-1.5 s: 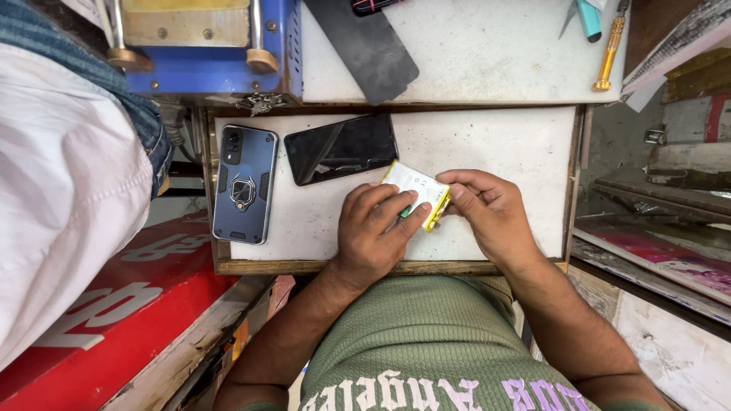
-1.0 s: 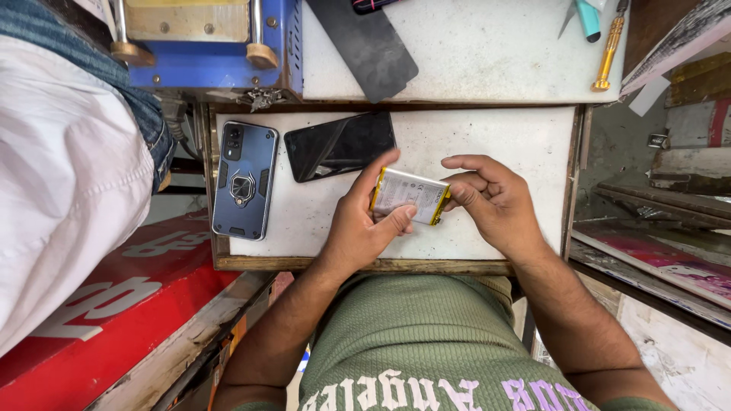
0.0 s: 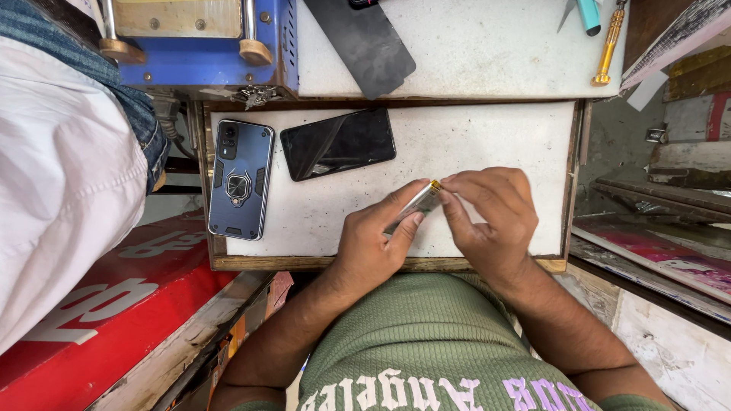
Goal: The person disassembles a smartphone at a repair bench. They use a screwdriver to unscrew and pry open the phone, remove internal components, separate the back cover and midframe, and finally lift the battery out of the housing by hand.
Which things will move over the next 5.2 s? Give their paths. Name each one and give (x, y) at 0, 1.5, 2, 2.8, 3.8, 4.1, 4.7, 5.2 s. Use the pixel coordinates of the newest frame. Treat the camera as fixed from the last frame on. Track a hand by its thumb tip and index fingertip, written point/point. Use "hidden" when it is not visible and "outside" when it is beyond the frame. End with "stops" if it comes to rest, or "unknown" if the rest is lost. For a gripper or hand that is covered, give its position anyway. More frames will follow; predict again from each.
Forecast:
silver phone battery with yellow tape: (416, 203) (420, 190) (411, 190) (410, 187) (419, 187) stops
left hand: (421, 217)/(424, 180) (417, 207)/(419, 173) (411, 207)/(415, 167) (414, 206)/(418, 175) (404, 205)/(416, 175) (412, 207)/(421, 184) stops
right hand: (440, 187)/(447, 180) (431, 179)/(432, 171) (423, 181)/(430, 171) (428, 182)/(430, 171) (420, 190)/(428, 189) (426, 189)/(431, 192) stops

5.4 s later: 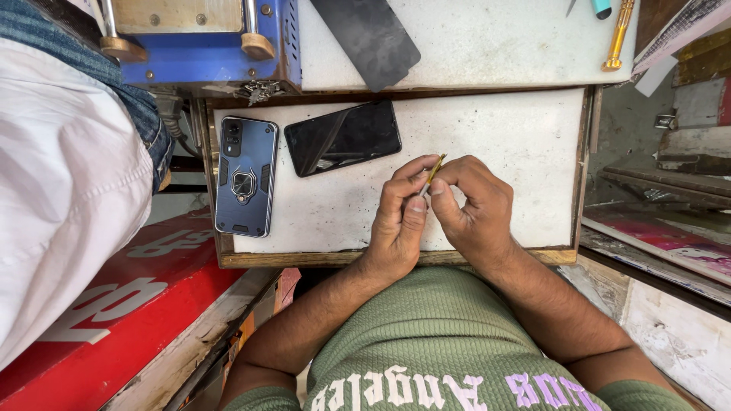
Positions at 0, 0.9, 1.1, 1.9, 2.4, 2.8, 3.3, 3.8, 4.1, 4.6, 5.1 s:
silver phone battery with yellow tape: (427, 182) (413, 172) (415, 173) (412, 184) (412, 178) (409, 176) (415, 183) (408, 190) (404, 189) (412, 181) (400, 186)
left hand: (421, 200)/(429, 182) (424, 196)/(425, 174) (423, 196)/(426, 175) (411, 199)/(418, 174) (416, 199)/(420, 176) (410, 194)/(414, 169) (409, 201)/(417, 179) (382, 194)/(396, 175) (377, 191)/(392, 169) (401, 202)/(410, 175) (364, 180)/(386, 161)
right hand: (432, 178)/(435, 185) (435, 183)/(440, 182) (436, 182)/(440, 181) (428, 182)/(433, 169) (431, 184)/(431, 175) (425, 182)/(427, 168) (428, 184)/(429, 177) (441, 185)/(439, 181) (454, 179)/(451, 173) (431, 175)/(435, 167) (465, 165)/(463, 167)

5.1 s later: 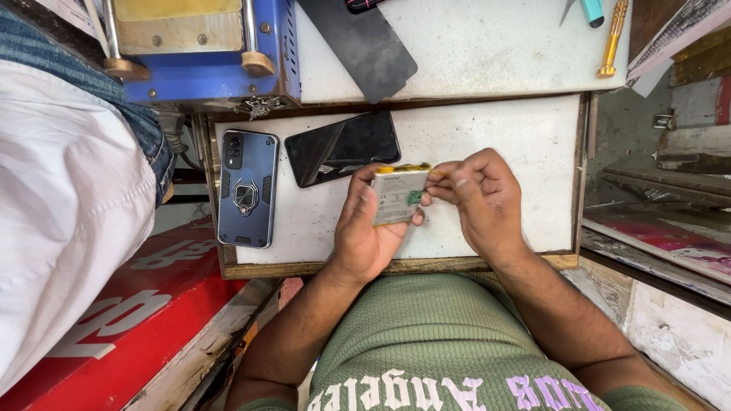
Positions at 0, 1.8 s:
left hand: (364, 188)/(385, 169) (377, 195)/(403, 179)
right hand: (464, 171)/(463, 174) (721, 109)/(703, 108)

